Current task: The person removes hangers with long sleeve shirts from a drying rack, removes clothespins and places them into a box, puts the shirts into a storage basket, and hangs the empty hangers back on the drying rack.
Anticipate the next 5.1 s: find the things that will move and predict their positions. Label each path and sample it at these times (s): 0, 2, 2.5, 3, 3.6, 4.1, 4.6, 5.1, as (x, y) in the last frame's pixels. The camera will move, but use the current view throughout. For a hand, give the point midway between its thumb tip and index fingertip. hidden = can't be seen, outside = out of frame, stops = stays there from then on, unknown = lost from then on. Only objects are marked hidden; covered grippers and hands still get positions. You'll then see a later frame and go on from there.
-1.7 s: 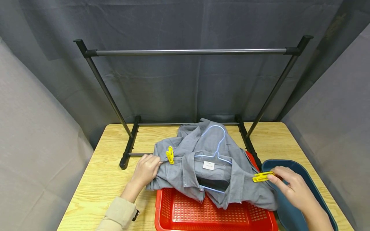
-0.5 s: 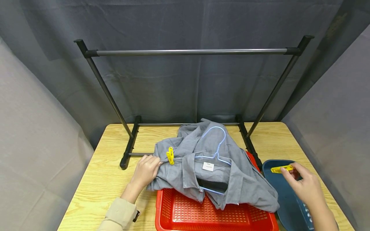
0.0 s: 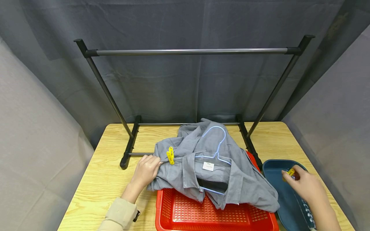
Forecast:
yellow clothespin: (290, 173) hidden hidden (278, 183) stops
light blue wire hanger: (217, 157) (217, 156) (217, 156) (217, 156) (217, 156) (216, 156) (213, 154) (218, 144)

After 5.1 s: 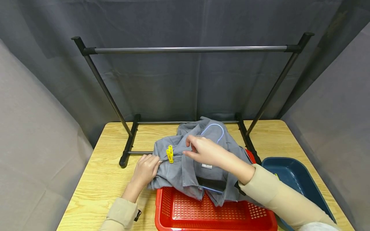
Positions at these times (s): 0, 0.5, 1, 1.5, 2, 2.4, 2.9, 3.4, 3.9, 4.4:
yellow clothespin: (170, 154) (170, 154) (170, 154) (170, 153) (170, 153) (170, 153) (170, 151) (175, 149) (193, 143) (217, 139)
light blue wire hanger: (217, 142) (217, 145) (216, 150) (215, 152) (215, 152) (215, 152) (216, 152) (215, 150) (214, 129) (215, 154)
right hand: (192, 150) (183, 149) (179, 151) (176, 152) (176, 155) (176, 154) (177, 150) (182, 149) (199, 145) (221, 139)

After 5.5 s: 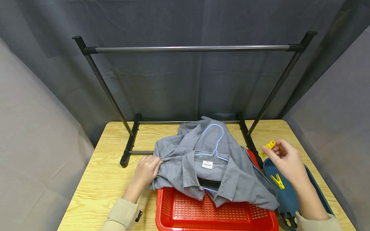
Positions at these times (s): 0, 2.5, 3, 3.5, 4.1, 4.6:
yellow clothespin: (268, 148) hidden hidden (283, 202) stops

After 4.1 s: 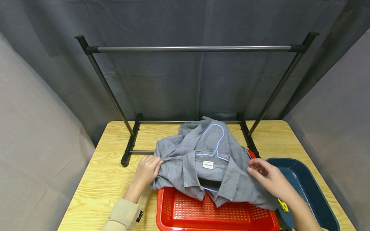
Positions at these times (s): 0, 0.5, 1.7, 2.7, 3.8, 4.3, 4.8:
light blue wire hanger: (216, 155) (217, 155) (216, 157) (214, 158) (212, 158) (210, 157) (206, 156)
left hand: (167, 160) (167, 160) (193, 158) (206, 159) (203, 158) (200, 157) (197, 156)
right hand: (251, 165) (241, 168) (242, 171) (238, 171) (241, 167) (247, 168) (254, 165)

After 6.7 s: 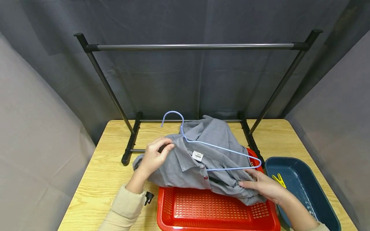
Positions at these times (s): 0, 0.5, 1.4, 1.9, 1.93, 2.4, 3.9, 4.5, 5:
light blue wire hanger: (188, 142) (188, 143) (192, 144) (194, 144) (194, 144) (204, 146) (259, 150) (274, 149) (279, 148)
left hand: (179, 144) (180, 145) (183, 146) (186, 146) (186, 146) (191, 147) (197, 143) (195, 148) (193, 154)
right hand: (244, 173) (254, 160) (245, 157) (247, 157) (248, 157) (256, 158) (314, 169) (329, 171) (335, 171)

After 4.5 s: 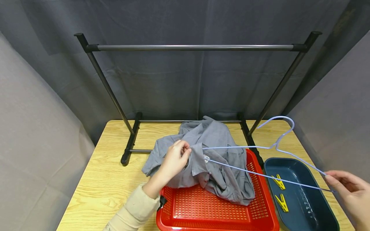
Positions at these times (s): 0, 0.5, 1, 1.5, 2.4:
light blue wire hanger: (273, 150) (278, 148) (282, 142) (270, 141) (266, 128)
left hand: (195, 149) (193, 154) (196, 165) (202, 184) (182, 139)
right hand: (328, 171) (334, 172) (333, 170) (320, 168) (316, 159)

